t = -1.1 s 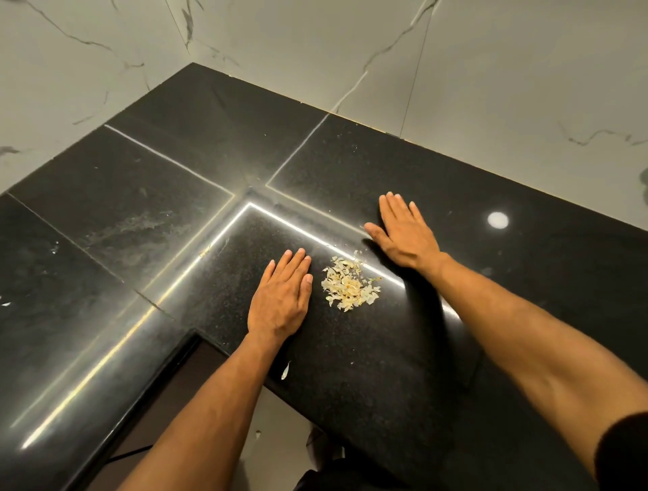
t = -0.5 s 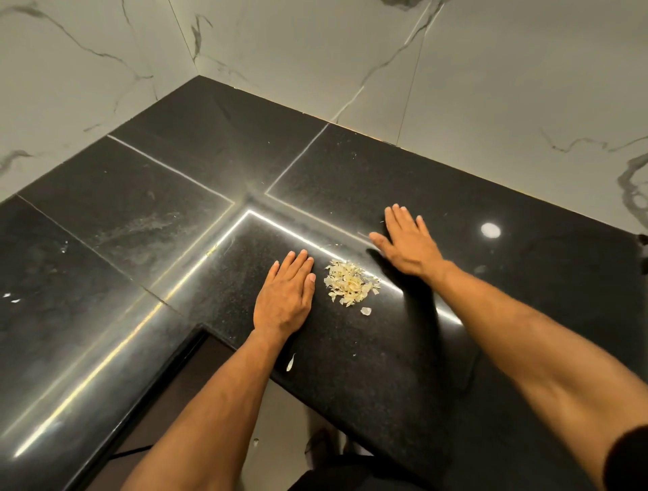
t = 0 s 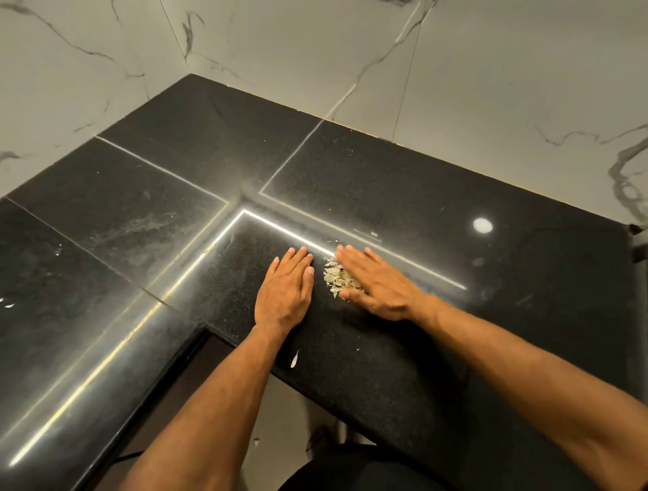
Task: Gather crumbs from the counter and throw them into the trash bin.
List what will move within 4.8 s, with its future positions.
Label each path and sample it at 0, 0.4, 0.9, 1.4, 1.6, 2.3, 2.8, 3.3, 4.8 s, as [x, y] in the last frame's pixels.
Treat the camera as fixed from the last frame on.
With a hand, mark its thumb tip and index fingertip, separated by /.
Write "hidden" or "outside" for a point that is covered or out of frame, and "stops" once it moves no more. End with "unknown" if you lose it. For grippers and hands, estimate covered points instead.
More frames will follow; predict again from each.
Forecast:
pile of pale crumbs: [340, 277] [329, 296] [329, 296] [329, 296] [329, 296] [326, 292] [306, 315] [296, 363] [273, 448]
thin white flake: [295, 360] [295, 360] [299, 336] [303, 313] [304, 303] hidden hidden hidden hidden
left hand: [308, 265]/[308, 248] [295, 261]/[301, 251] [288, 281]/[289, 264] [285, 282]/[287, 265] [280, 281]/[283, 265] [280, 280]/[282, 264] [271, 312]/[270, 290] [245, 373]/[232, 360] [247, 387]/[247, 358]
right hand: [341, 289]/[338, 248] [316, 316]/[321, 267] [297, 338]/[315, 280] [302, 319]/[320, 266] [304, 303]/[327, 256] [338, 279]/[359, 245] [322, 286]/[334, 246] [298, 320]/[292, 277] [272, 382]/[267, 312]

